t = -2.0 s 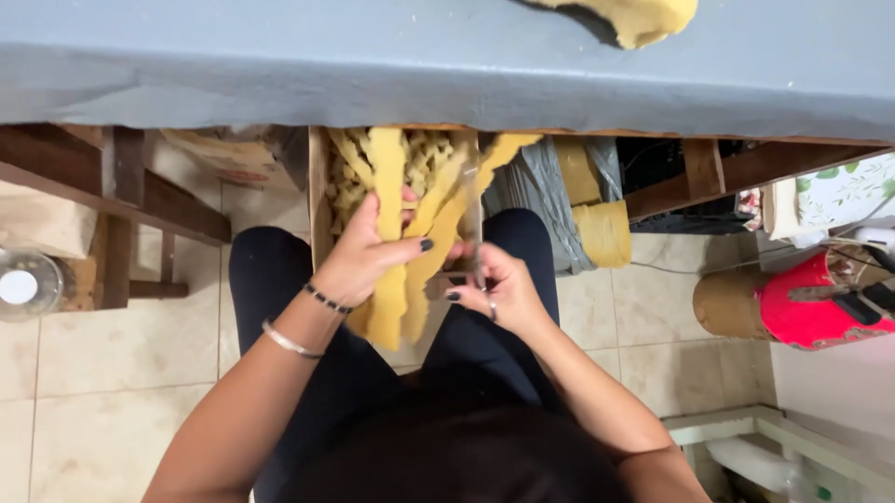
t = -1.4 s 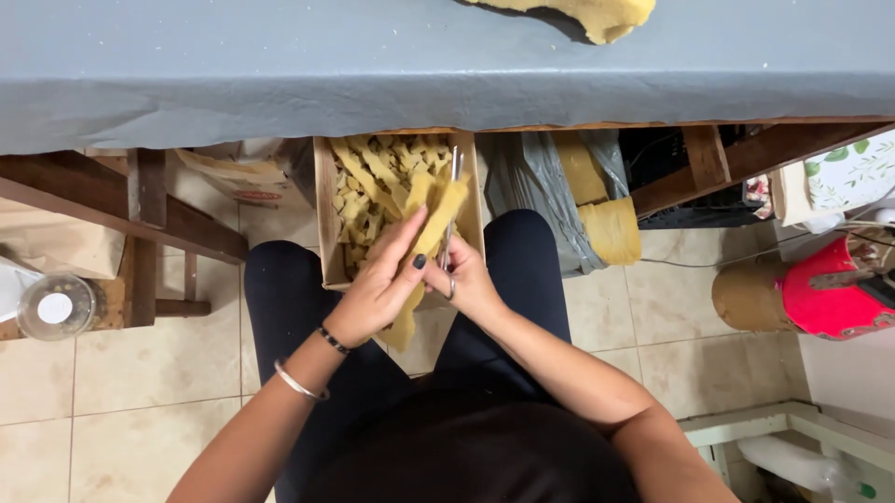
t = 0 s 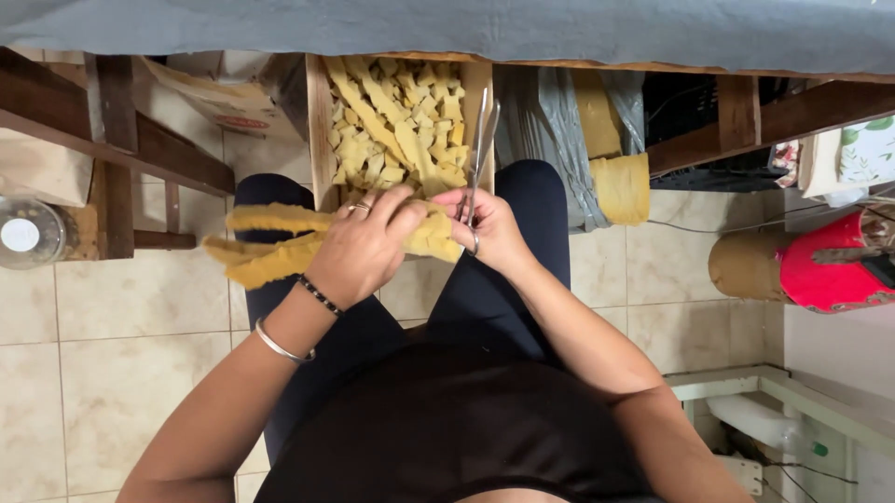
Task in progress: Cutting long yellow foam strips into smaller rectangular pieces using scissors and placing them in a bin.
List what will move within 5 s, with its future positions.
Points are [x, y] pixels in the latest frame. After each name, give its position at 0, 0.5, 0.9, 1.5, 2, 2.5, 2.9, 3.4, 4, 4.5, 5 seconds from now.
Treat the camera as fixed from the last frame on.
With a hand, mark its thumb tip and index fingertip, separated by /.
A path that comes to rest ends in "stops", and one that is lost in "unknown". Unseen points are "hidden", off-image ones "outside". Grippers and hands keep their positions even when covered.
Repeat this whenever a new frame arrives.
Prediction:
metal scissors: [474, 170] [478, 173] [491, 169] [461, 205] [459, 182] [472, 195] [463, 176] [484, 191] [465, 171] [466, 173] [479, 192]
bunch of yellow foam strips: [329, 240] [330, 236] [330, 234] [323, 225] [327, 211] [339, 206] [343, 208] [356, 214] [365, 217] [370, 216] [377, 216]
left hand: [398, 245]/[420, 205] [404, 228]/[419, 189] [423, 223]/[411, 193] [422, 194]/[428, 176] [422, 164]/[413, 162] [425, 167]/[422, 171] [434, 173]/[413, 145] [411, 166]/[404, 152] [423, 161]/[422, 159] [417, 161]/[416, 172] [423, 155]/[428, 158]
right hand: [436, 225]/[437, 198] [438, 228]/[445, 194] [455, 208]/[460, 180] [452, 254]/[468, 240] [459, 220]/[472, 226] [471, 246]/[485, 228] [464, 223]/[480, 220] [486, 237]/[499, 226] [464, 215]/[482, 210] [466, 219]/[483, 218] [483, 239]/[495, 223]

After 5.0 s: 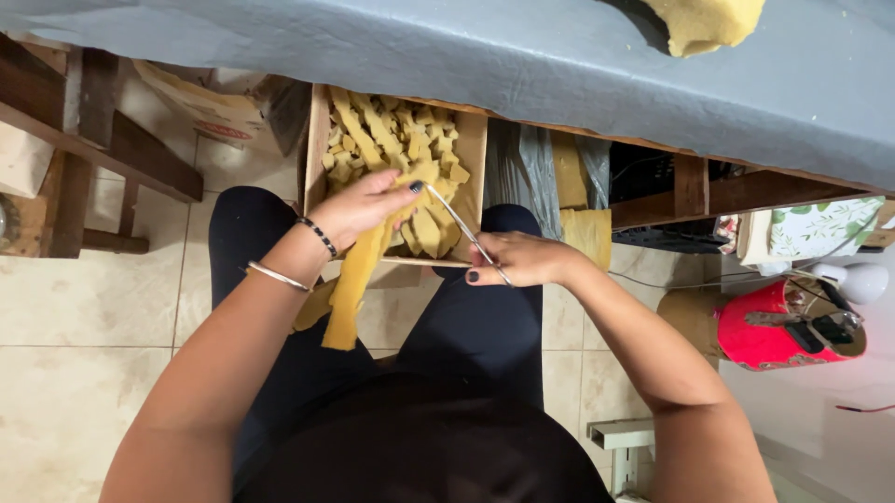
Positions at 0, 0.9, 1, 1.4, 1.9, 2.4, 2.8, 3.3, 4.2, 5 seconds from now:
metal scissors: [468, 233] [476, 234] [468, 238] [452, 225] [473, 185] [468, 183] [503, 211] [461, 222] [458, 227] [481, 198]
left hand: [419, 193]/[422, 195] [417, 196]/[413, 199] [421, 198]/[415, 204] [425, 205]/[416, 212] [436, 235]/[433, 179] [414, 245]/[411, 213] [407, 231]/[407, 202] [413, 213]/[411, 190] [420, 216]/[415, 203] [422, 237]/[424, 198]
right hand: [469, 279]/[480, 265] [477, 278]/[489, 265] [467, 285]/[483, 268] [451, 265]/[468, 260] [451, 222]/[449, 209] [435, 216]/[441, 213] [488, 254]/[491, 243] [456, 271]/[476, 255] [455, 274]/[467, 258] [460, 223]/[448, 212]

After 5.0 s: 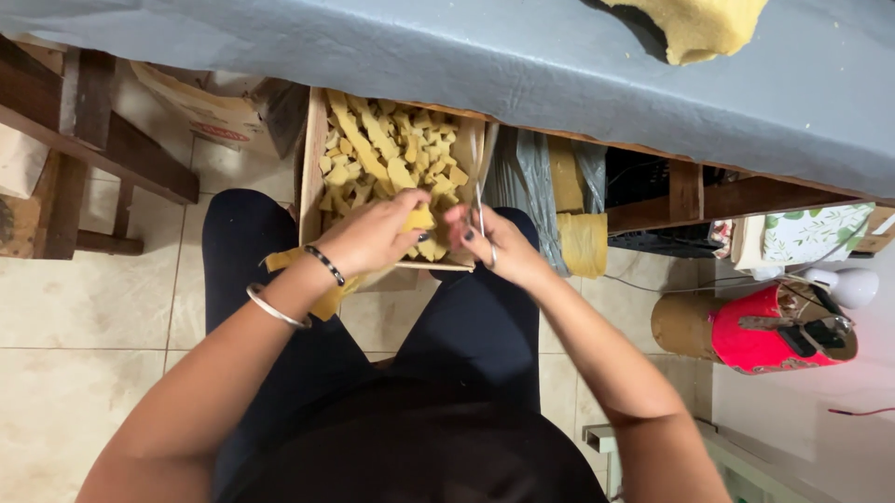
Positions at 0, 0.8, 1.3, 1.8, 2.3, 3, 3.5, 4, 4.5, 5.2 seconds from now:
metal scissors: [480, 203] [488, 190] [455, 242] [445, 229] [447, 239] [462, 200] [481, 219] [488, 199] [463, 257] [444, 231]
bunch of yellow foam strips: [357, 251] [363, 244] [362, 234] [347, 238] [355, 244] [370, 239] [366, 249] [379, 239] [373, 224] [368, 223]
left hand: [421, 241]/[423, 203] [400, 241]/[396, 221] [408, 233]/[407, 209] [389, 227]/[382, 212] [411, 233]/[408, 215] [413, 238]/[422, 189] [405, 254]/[414, 177] [392, 235]/[411, 206] [384, 232]/[383, 207] [386, 224]/[382, 203]
right hand: [459, 228]/[447, 216] [442, 228]/[446, 213] [446, 291]/[455, 274] [441, 272]/[457, 274] [440, 287]/[453, 272] [447, 232]/[445, 239] [468, 267]/[444, 236] [428, 234]/[442, 216] [454, 307]/[452, 282] [438, 278]/[456, 281]

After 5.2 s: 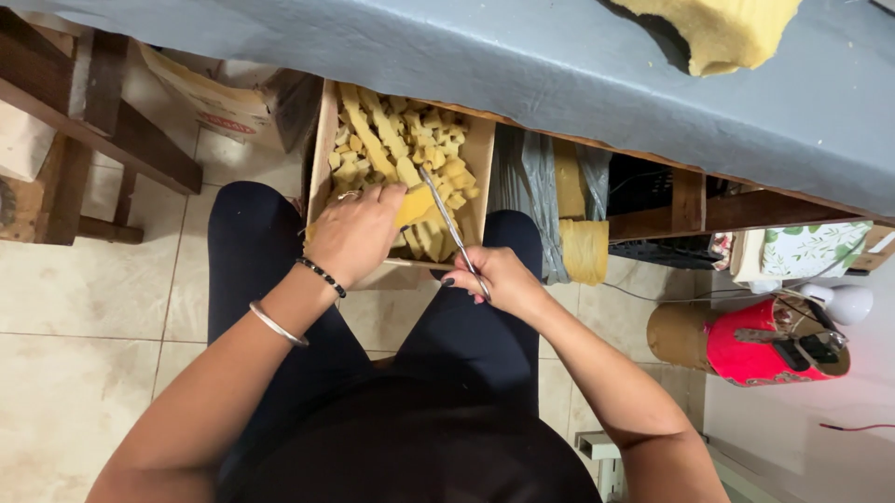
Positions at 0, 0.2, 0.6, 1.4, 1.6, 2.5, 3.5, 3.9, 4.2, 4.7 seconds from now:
metal scissors: [453, 232] [469, 239] [453, 249] [448, 252] [453, 260] [434, 258] [435, 261] [444, 257] [434, 270] [421, 255]
bunch of yellow foam strips: [378, 221] [380, 217] [383, 229] [374, 233] [379, 230] [372, 233] [374, 256] [364, 259] [374, 267] [374, 252]
left hand: [396, 222]/[393, 201] [392, 223]/[391, 196] [404, 234]/[407, 211] [394, 237]/[388, 219] [402, 241]/[394, 208] [380, 227]/[381, 202] [391, 246]/[399, 234] [381, 238]/[378, 213] [399, 244]/[401, 244] [399, 282]/[378, 212]
right hand: [446, 278]/[463, 282] [464, 279]/[469, 277] [446, 301]/[455, 282] [441, 300]/[458, 300] [452, 317]/[460, 299] [427, 305]/[445, 304] [430, 311]/[445, 297] [439, 304]/[447, 296] [427, 327]/[438, 292] [412, 299]/[434, 288]

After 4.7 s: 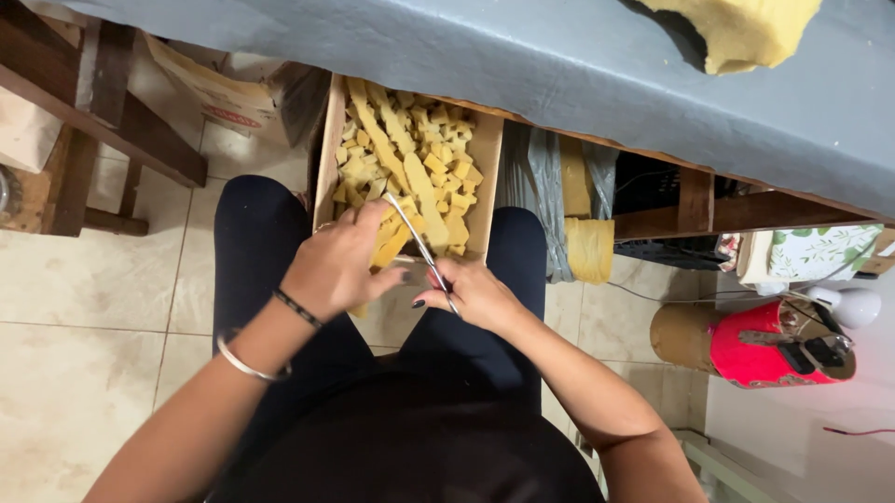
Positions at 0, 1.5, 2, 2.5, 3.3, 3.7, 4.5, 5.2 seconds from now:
metal scissors: [425, 254] [420, 251] [422, 272] [414, 258] [413, 258] [420, 273] [404, 258] [410, 282]
bunch of yellow foam strips: [378, 251] [371, 236] [379, 247] [365, 235] [370, 231] [354, 218] [365, 227] [350, 221]
left hand: [403, 281]/[383, 211] [378, 237]/[379, 208] [393, 242]/[394, 211] [379, 231]/[366, 204] [392, 252]/[370, 205] [367, 220]/[342, 196] [390, 216]/[361, 207] [379, 202]/[379, 186]
right hand: [416, 299]/[438, 288] [412, 294]/[427, 298] [415, 325]/[420, 299] [409, 303]/[421, 303] [402, 307]/[424, 300] [412, 324]/[414, 301] [387, 306]/[408, 293] [428, 339]/[424, 340]

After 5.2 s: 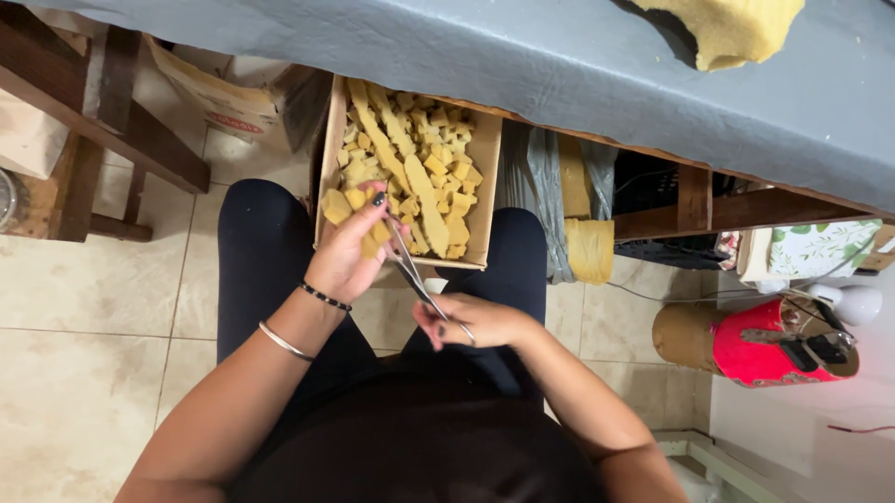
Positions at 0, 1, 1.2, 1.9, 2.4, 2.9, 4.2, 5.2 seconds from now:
metal scissors: [414, 277] [470, 199] [470, 199] [439, 270] [427, 260] [426, 288] [487, 210] [424, 280]
bunch of yellow foam strips: [354, 217] [413, 239] [412, 237] [395, 227] [391, 236] [395, 242] [420, 245] [374, 229]
left hand: [382, 198]/[382, 183] [421, 246]/[413, 214] [419, 245]/[412, 222] [415, 222]/[403, 211] [414, 227]/[396, 208] [422, 220]/[412, 213] [423, 264]/[425, 231] [389, 230]/[389, 222]
right hand: [432, 331]/[427, 334] [431, 239]/[437, 224] [431, 235]/[437, 220] [417, 324]/[429, 288] [410, 312]/[433, 301] [428, 351]/[439, 328] [429, 245]/[434, 226] [412, 329]/[412, 300]

